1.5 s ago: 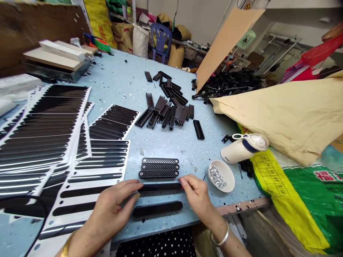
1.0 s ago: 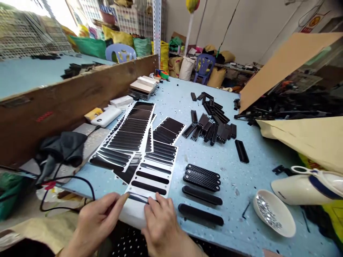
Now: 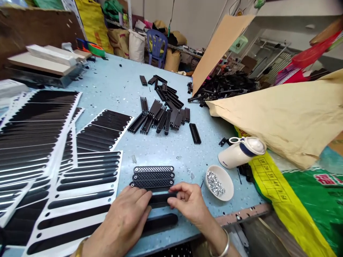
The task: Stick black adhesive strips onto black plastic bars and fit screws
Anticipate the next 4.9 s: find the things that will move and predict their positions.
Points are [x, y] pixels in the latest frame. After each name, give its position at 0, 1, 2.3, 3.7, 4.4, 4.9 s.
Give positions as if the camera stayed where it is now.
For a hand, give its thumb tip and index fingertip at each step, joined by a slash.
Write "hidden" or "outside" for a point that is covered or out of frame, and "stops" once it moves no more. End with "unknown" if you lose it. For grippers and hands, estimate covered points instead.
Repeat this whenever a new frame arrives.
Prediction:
white backing sheet with black strips: [80, 207] [80, 207] [80, 224] [72, 239] outside [79, 244]
black plastic bar: [156, 200] [155, 198] [147, 210] stops
black adhesive strip: hidden hidden outside outside outside [134, 198]
left hand: [147, 202]/[156, 200] [144, 201]/[156, 197] outside outside outside outside
right hand: [168, 201]/[169, 192] [167, 194]/[169, 198] outside outside outside [134, 180]/[128, 175]

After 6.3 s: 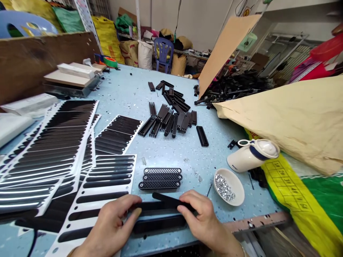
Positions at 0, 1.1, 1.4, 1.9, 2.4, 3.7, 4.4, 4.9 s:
black plastic bar: [159, 186] [160, 193] [159, 193] [159, 193] [158, 191] [161, 192] [166, 191] [171, 190]
black adhesive strip: [173, 202] [156, 189] [156, 190] [155, 189] [156, 188] [161, 189] [166, 189] [172, 189]
left hand: [143, 208]/[146, 205] [138, 195]/[144, 190] [139, 195]/[144, 190] [139, 195]/[146, 189] [141, 194]/[150, 193] [141, 193]/[147, 193] [158, 205]/[166, 199] [165, 192]/[175, 188]
right hand: [181, 205]/[177, 203] [172, 192]/[168, 188] [172, 192]/[167, 188] [170, 193]/[166, 189] [169, 191]/[165, 188] [176, 196]/[177, 182] [188, 196]/[185, 185] [177, 195]/[178, 185]

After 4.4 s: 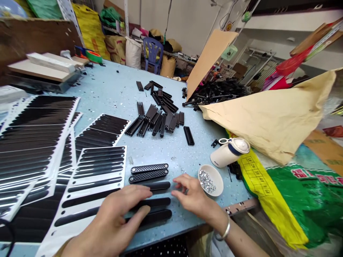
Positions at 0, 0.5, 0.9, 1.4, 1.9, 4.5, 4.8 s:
white backing sheet with black strips: [90, 198] [90, 198] [90, 198] [90, 198] [90, 198] [76, 255] outside
black plastic bar: [153, 187] [157, 187] [158, 185] [156, 185] [156, 187] [136, 195] [147, 197]
black adhesive strip: [153, 186] [159, 186] [159, 184] [157, 184] [157, 186] [136, 193] [147, 195]
left hand: [144, 201]/[153, 194] [152, 189]/[162, 185] [150, 187]/[162, 180] [151, 185]/[162, 178] [148, 188]/[161, 177] outside outside
right hand: [174, 192]/[172, 182] [163, 191]/[165, 182] [161, 189]/[163, 183] [161, 187]/[164, 185] [162, 182]/[163, 186] [131, 212]/[118, 209] outside

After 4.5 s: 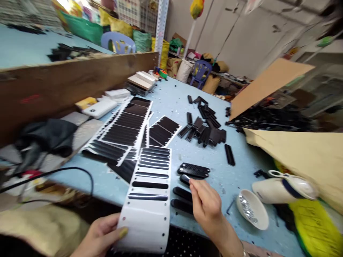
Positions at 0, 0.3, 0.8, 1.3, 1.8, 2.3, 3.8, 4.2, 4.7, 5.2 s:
white backing sheet with black strips: [148, 200] [144, 203] [141, 211] [140, 190] [147, 182] [152, 172] [151, 165] stops
black plastic bar: [188, 181] [196, 187] [196, 187] [196, 187] [194, 181] [190, 190] stops
black adhesive strip: [188, 180] [196, 186] [196, 186] [196, 186] [193, 180] [190, 189] stops
black adhesive strip: [148, 197] [148, 197] [142, 205] [206, 153] [202, 180] [209, 177] [207, 179] [194, 175] [191, 175] [190, 175]
left hand: [130, 229]/[137, 217] [121, 220]/[129, 218] [135, 214]/[141, 210] [125, 187]/[122, 169] [143, 187]/[151, 179] [168, 158]/[166, 157] [182, 172]/[185, 171] [181, 172]/[184, 173] [180, 172]/[184, 173] [182, 171]/[188, 172]
right hand: [192, 189]/[185, 182] [135, 219]/[135, 203] [140, 207]/[133, 209] [205, 154]/[201, 153] [201, 180]/[200, 177] [208, 177]/[207, 175] [210, 179]/[208, 177] [200, 177]/[197, 174] [198, 177]/[196, 175] [196, 177]/[194, 175]

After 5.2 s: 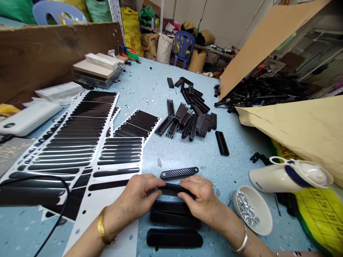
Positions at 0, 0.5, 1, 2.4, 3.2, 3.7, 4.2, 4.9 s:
black plastic bar: [173, 191] [176, 190] [178, 188] [189, 191] [177, 188] stops
black plastic bar: [180, 173] [180, 173] [180, 173] [180, 173] [177, 170] [179, 165] stops
black adhesive strip: [173, 188] [176, 188] [178, 187] [190, 189] [177, 186] stops
left hand: [158, 190]/[167, 187] [161, 187]/[167, 189] [161, 186]/[167, 188] [186, 191]/[194, 190] [162, 166]/[171, 161] [168, 163]/[171, 162] [169, 163]/[170, 160] [167, 165]/[169, 160]
right hand: [179, 192]/[177, 188] [186, 193]/[183, 188] [209, 187]/[204, 183] [199, 196]/[196, 186] [194, 180]/[191, 174] [199, 181]/[193, 180] [193, 183]/[187, 184] [197, 167]/[194, 165]

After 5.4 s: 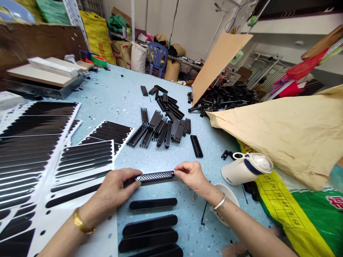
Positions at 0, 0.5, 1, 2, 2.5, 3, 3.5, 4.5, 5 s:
white backing sheet with black strips: [81, 198] [81, 198] [81, 198] [81, 198] [81, 198] [81, 198] [81, 198] [81, 198] outside
black plastic bar: [153, 203] [153, 203] [153, 203] [161, 203] [167, 204] [168, 205] [166, 204] [153, 204] [153, 204]
black adhesive strip: [153, 202] [153, 202] [153, 202] [161, 201] [167, 202] [168, 203] [166, 202] [153, 202] [153, 202]
left hand: [141, 181]/[144, 175] [141, 181]/[145, 177] [141, 181]/[145, 177] [149, 205]/[155, 205] [161, 208]/[172, 206] [163, 206]/[174, 208] [163, 206]/[170, 211] [108, 201]/[115, 192] unknown
right hand: [174, 171]/[173, 172] [176, 172]/[174, 177] [173, 172]/[174, 174] [178, 201]/[172, 195] [176, 208]/[171, 199] [175, 207]/[170, 203] [175, 209]/[168, 200] outside outside

